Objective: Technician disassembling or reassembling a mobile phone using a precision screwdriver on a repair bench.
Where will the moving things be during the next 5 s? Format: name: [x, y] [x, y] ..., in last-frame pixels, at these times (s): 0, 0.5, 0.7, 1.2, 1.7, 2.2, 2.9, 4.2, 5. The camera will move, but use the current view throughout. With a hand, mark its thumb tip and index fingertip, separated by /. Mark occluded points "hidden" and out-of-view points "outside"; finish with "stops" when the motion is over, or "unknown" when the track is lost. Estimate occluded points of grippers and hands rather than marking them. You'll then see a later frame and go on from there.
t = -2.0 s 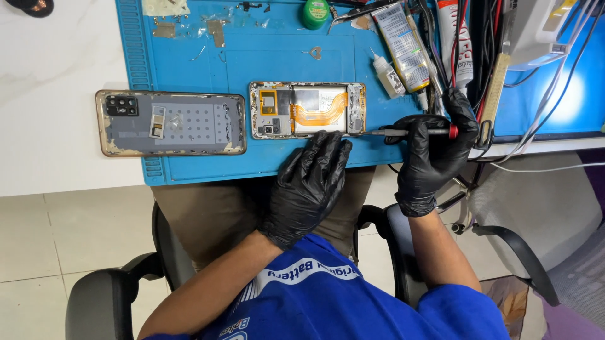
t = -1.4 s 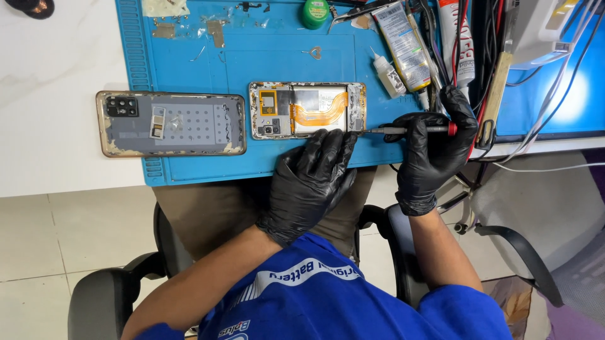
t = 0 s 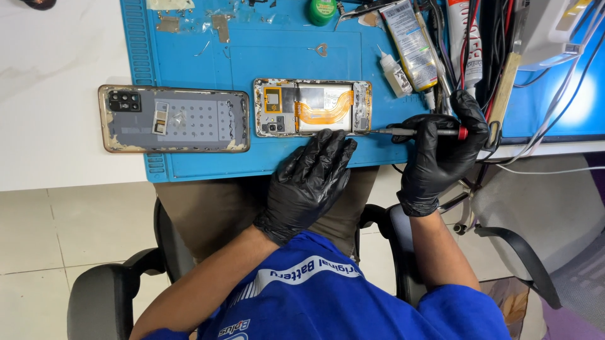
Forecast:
precision screwdriver with red cap: [414, 132] [415, 133] [413, 133] [384, 140] [378, 125] [365, 131] [266, 96] [425, 91] [438, 86]
left hand: [348, 168]/[354, 143] [349, 169]/[355, 143] [354, 169]/[351, 144] [364, 181]/[352, 147] [343, 167]/[351, 144] [342, 169]/[350, 146] [328, 167]/[337, 157] [350, 167]/[358, 138] [371, 186]/[381, 149]
right hand: [433, 119]/[461, 104] [435, 121]/[464, 106] [430, 119]/[465, 98] [386, 141]/[378, 117] [390, 128]/[359, 67] [374, 123]/[357, 86] [252, 96]/[262, 38] [444, 78]/[483, 56] [461, 77]/[504, 56]

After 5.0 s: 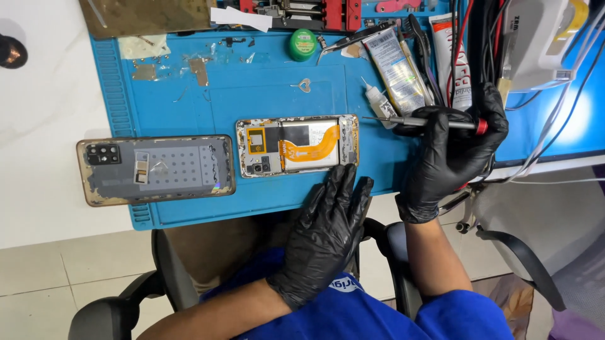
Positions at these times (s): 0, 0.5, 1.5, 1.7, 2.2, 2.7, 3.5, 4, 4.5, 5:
precision screwdriver with red cap: [423, 122] [423, 123] [425, 121] [427, 122] [284, 114] [283, 115] [249, 132] [224, 143] [232, 146] [240, 149]
left hand: [361, 217]/[370, 181] [353, 227]/[374, 200] [329, 219]/[340, 185] [321, 218]/[341, 187] [312, 222]/[333, 190] [317, 220]/[341, 191] [312, 217]/[335, 187] [318, 241]/[338, 190] [317, 220]/[336, 188] [317, 220]/[338, 190]
right hand: [447, 113]/[489, 94] [448, 111]/[481, 93] [451, 111]/[482, 99] [455, 114]/[492, 107] [287, 97]/[302, 66] [287, 97]/[303, 67] [236, 142]/[211, 118] [239, 131]/[172, 99] [226, 131]/[161, 97] [243, 157]/[179, 109]

